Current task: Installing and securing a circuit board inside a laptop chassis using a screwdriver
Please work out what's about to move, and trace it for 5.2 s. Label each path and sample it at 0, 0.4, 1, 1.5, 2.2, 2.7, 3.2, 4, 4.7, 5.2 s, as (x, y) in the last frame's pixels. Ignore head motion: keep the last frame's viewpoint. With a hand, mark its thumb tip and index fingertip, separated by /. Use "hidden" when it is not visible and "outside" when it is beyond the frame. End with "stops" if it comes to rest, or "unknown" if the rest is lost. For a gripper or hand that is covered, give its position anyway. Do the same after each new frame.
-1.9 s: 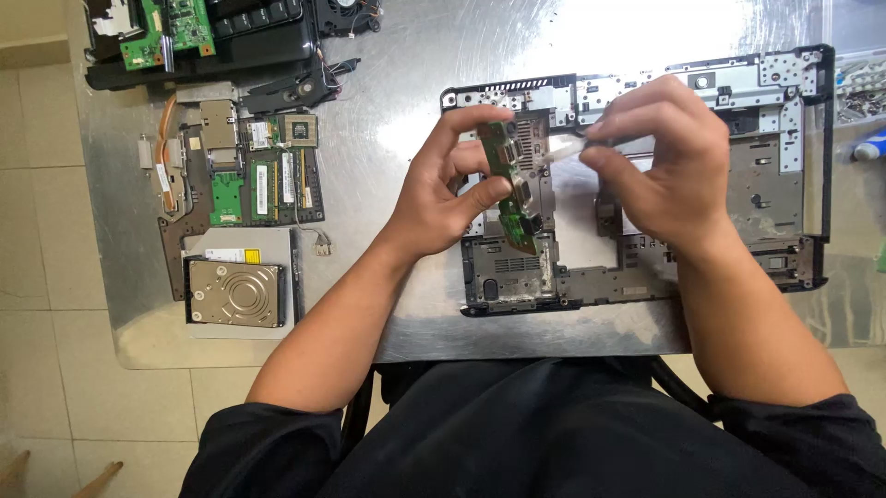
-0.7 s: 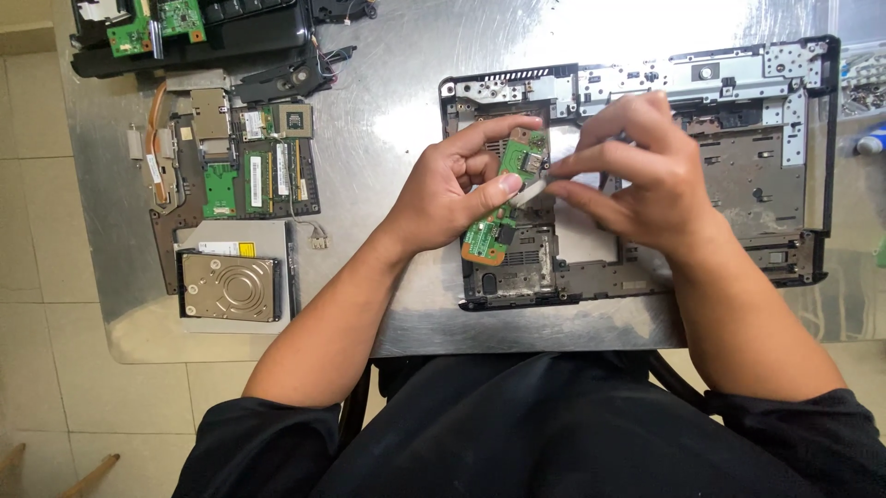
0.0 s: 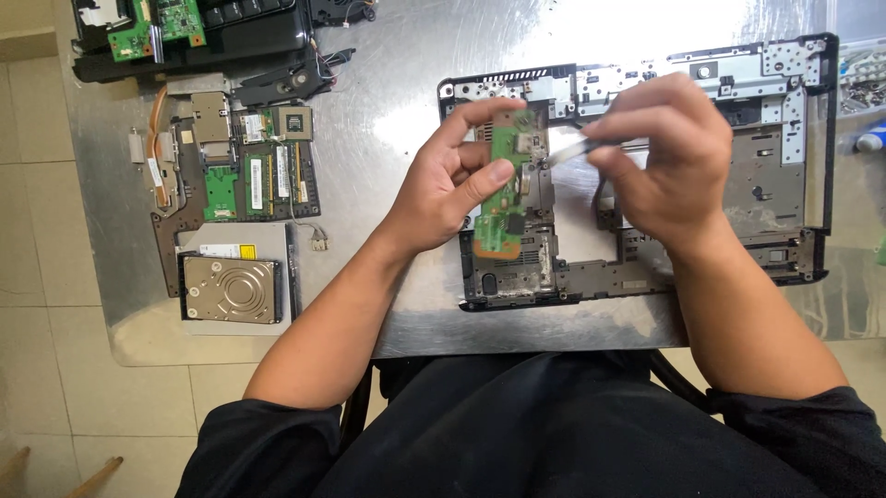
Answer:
narrow green circuit board with ports: (508, 181) (520, 177) (517, 148) (516, 143) (509, 139) (495, 151) (514, 127) (508, 124) (514, 125) (517, 135)
small brush with dark handle: (590, 147) (602, 131) (579, 143) (563, 159) (568, 145) (580, 138) (559, 142) (554, 172) (585, 128) (563, 142)
left hand: (511, 168)/(517, 112) (524, 189)/(509, 157) (508, 174)/(510, 176) (492, 159)/(511, 175) (505, 164)/(501, 160) (508, 168)/(489, 139) (496, 157)/(505, 158) (490, 162)/(510, 158) (502, 162)/(507, 174) (512, 171)/(520, 185)
right hand: (589, 152)/(593, 130) (604, 141)/(606, 113) (582, 141)/(587, 131) (569, 150)/(570, 147) (570, 143)/(581, 135) (584, 146)/(596, 130) (560, 143)/(567, 131) (549, 173)/(545, 152) (589, 136)/(606, 123) (549, 148)/(576, 133)

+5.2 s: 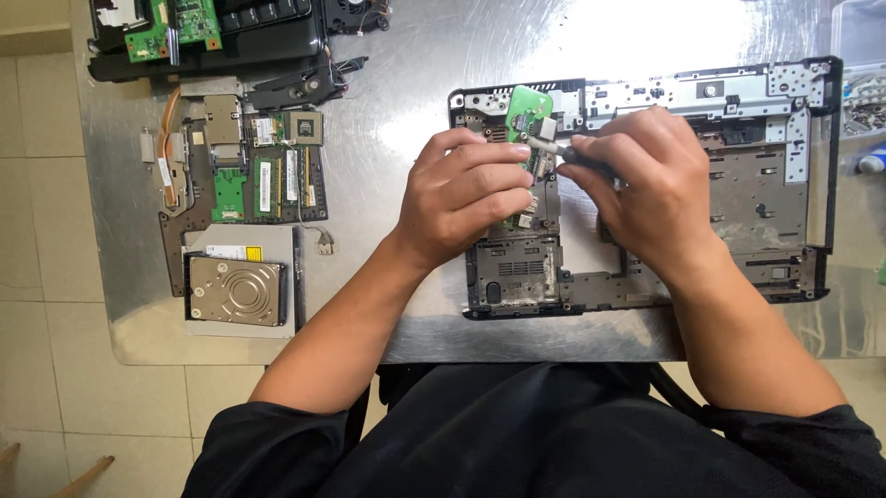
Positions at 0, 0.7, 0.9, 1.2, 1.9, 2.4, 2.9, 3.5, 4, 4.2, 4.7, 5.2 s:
narrow green circuit board with ports: (529, 147) (532, 150) (534, 151) (535, 153) (521, 178) (531, 152) (515, 129) (526, 127) (529, 128) (538, 135) (527, 138) (539, 162)
small brush with dark handle: (572, 155) (566, 161) (569, 158) (569, 161) (641, 148) (657, 182) (639, 154) (600, 143) (584, 156) (594, 160) (641, 140) (647, 156)
left hand: (523, 182)/(530, 196) (526, 187)/(529, 196) (524, 187)/(529, 198) (522, 183)/(526, 196) (519, 189)/(496, 172) (509, 162)/(489, 121) (503, 155)/(492, 124) (526, 174)/(514, 158) (527, 171)/(517, 159) (535, 179)/(523, 164) (513, 172)/(499, 137) (529, 191)/(495, 91)
right hand: (558, 160)/(585, 146) (579, 161)/(578, 151) (561, 174)/(580, 152) (580, 160)/(568, 150) (584, 185)/(583, 137) (596, 172)/(606, 161) (639, 153)/(598, 109) (586, 143)/(585, 116) (599, 143)/(574, 131) (579, 165)/(582, 136) (642, 135)/(622, 106) (593, 176)/(600, 176)

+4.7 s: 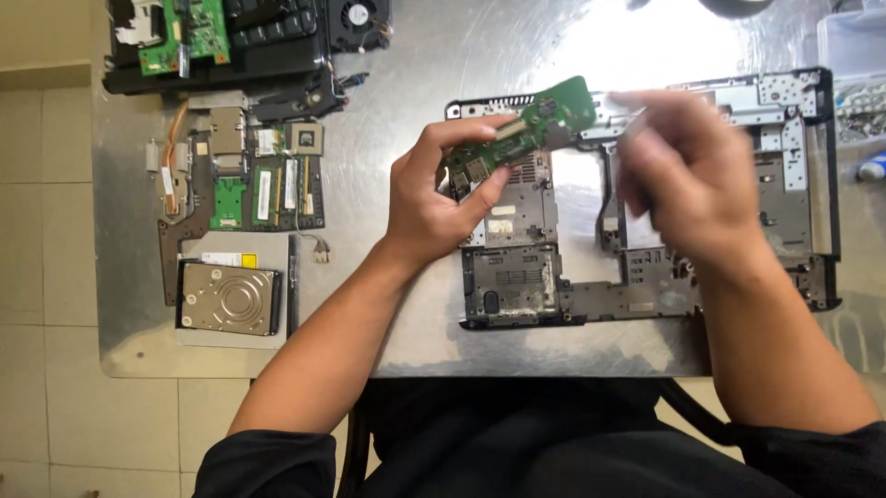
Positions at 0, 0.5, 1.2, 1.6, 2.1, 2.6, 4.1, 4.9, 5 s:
narrow green circuit board with ports: (519, 136) (532, 161) (529, 164) (532, 160) (542, 197) (550, 199) (532, 200) (523, 188) (519, 183)
small brush with dark handle: (634, 138) (641, 155) (608, 184) (605, 190) (652, 181) (651, 225) (644, 222) (650, 218) (652, 217)
left hand: (507, 171)/(490, 133) (521, 187)/(486, 88) (518, 180)/(518, 168) (520, 177)/(514, 163) (525, 199)/(531, 186) (511, 212)/(516, 208) (523, 210)/(516, 185) (522, 195)/(507, 173) (525, 193)/(502, 162)
right hand: (634, 133)/(613, 105) (588, 177)/(594, 177) (566, 193)/(573, 199) (561, 193)/(571, 202) (590, 158)/(599, 151) (592, 180)/(603, 180) (582, 191)/(598, 175) (573, 199)/(592, 185) (574, 200)/(591, 186)

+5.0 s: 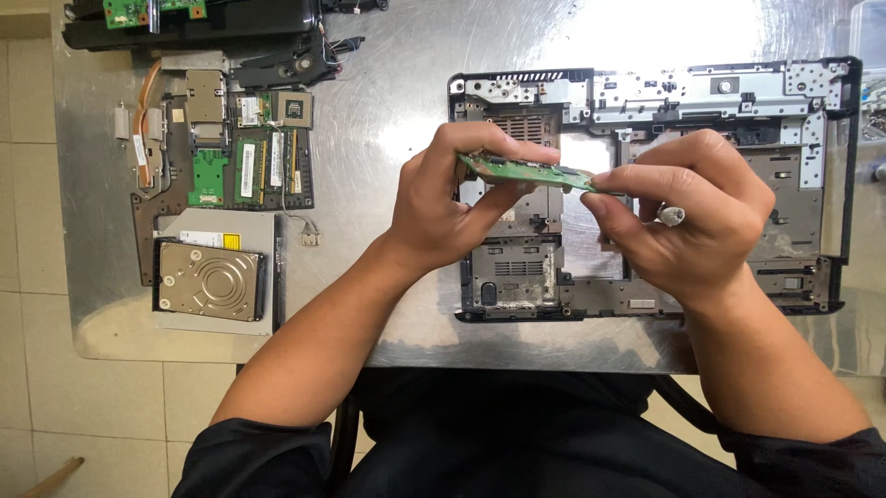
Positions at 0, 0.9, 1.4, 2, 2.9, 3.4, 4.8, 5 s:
narrow green circuit board with ports: (529, 172) (524, 172) (523, 170) (522, 169) (533, 151) (515, 140) (530, 139) (542, 151)
small brush with dark handle: (670, 216) (675, 214) (676, 210) (677, 209) (668, 194) (624, 155) (649, 142) (664, 133)
left hand: (535, 183)/(512, 148) (535, 181)/(493, 158) (532, 178)/(492, 156) (531, 180)/(493, 158) (536, 184)/(495, 84) (508, 151)/(470, 49) (524, 157)/(511, 119) (532, 176)/(516, 150)
right hand: (586, 193)/(606, 178) (590, 188)/(605, 167) (592, 186)/(607, 166) (594, 186)/(603, 167) (595, 176)/(608, 156) (627, 157)/(595, 111) (627, 144)/(609, 147) (643, 138)/(627, 151)

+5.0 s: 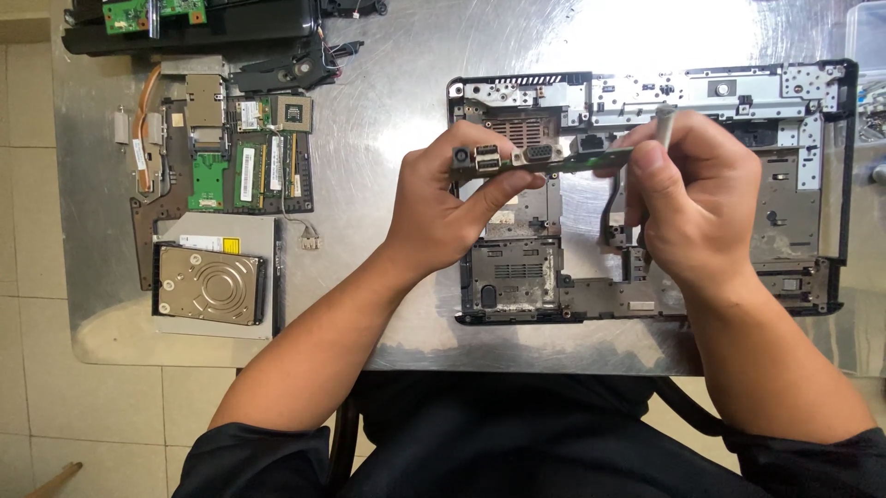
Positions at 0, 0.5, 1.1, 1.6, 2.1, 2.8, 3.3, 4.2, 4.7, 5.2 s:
narrow green circuit board with ports: (540, 156) (489, 124) (515, 150) (526, 155) (541, 181) (518, 166) (497, 145) (501, 133) (506, 155) (491, 139)
small brush with dark handle: (662, 138) (645, 259) (624, 194) (636, 194) (758, 174) outside hidden hidden hidden hidden
left hand: (531, 181)/(514, 156) (511, 157)/(475, 137) (501, 168)/(533, 204) (529, 175)/(514, 123) (548, 213)/(535, 146) (522, 192)/(506, 136) (493, 149)/(463, 72) (509, 150)/(473, 66) (507, 162)/(507, 151) (498, 154)/(473, 133)
right hand: (641, 143)/(624, 156) (597, 254)/(623, 254) (557, 191)/(586, 144) (574, 189)/(593, 151) (557, 208)/(552, 175) outside outside outside unknown

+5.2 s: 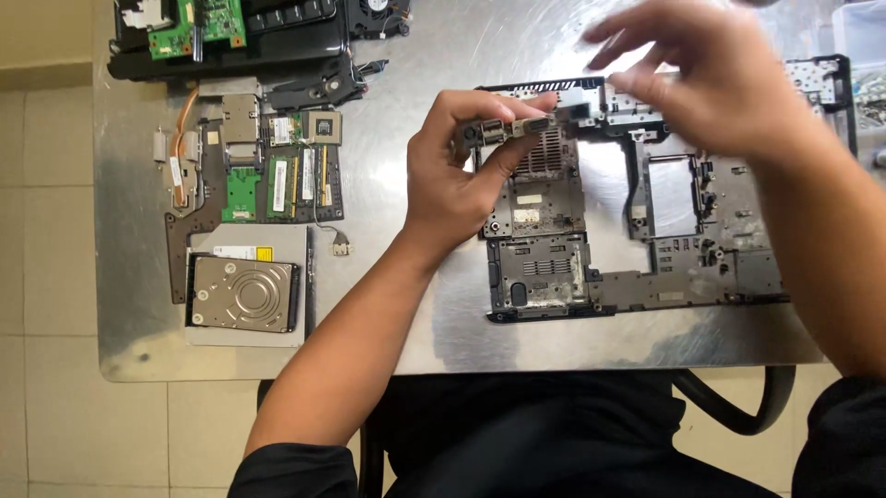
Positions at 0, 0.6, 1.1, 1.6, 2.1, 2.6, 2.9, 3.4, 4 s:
narrow green circuit board with ports: (526, 126) (513, 122) (498, 158) stops
left hand: (531, 141)/(511, 119) (514, 137)/(498, 63) (496, 119)/(494, 102) (505, 124)/(500, 101) (502, 132)/(496, 107) (500, 128)/(491, 104) (499, 126)/(492, 102) (492, 127)/(480, 105) (487, 128)/(479, 112)
right hand: (594, 98)/(573, 67) (536, 181)/(536, 145) (488, 207)/(506, 180) (484, 205)/(504, 178) (485, 204)/(501, 180) (503, 204)/(523, 172) (499, 220)/(513, 174) (497, 224)/(511, 174) (498, 218)/(519, 191)

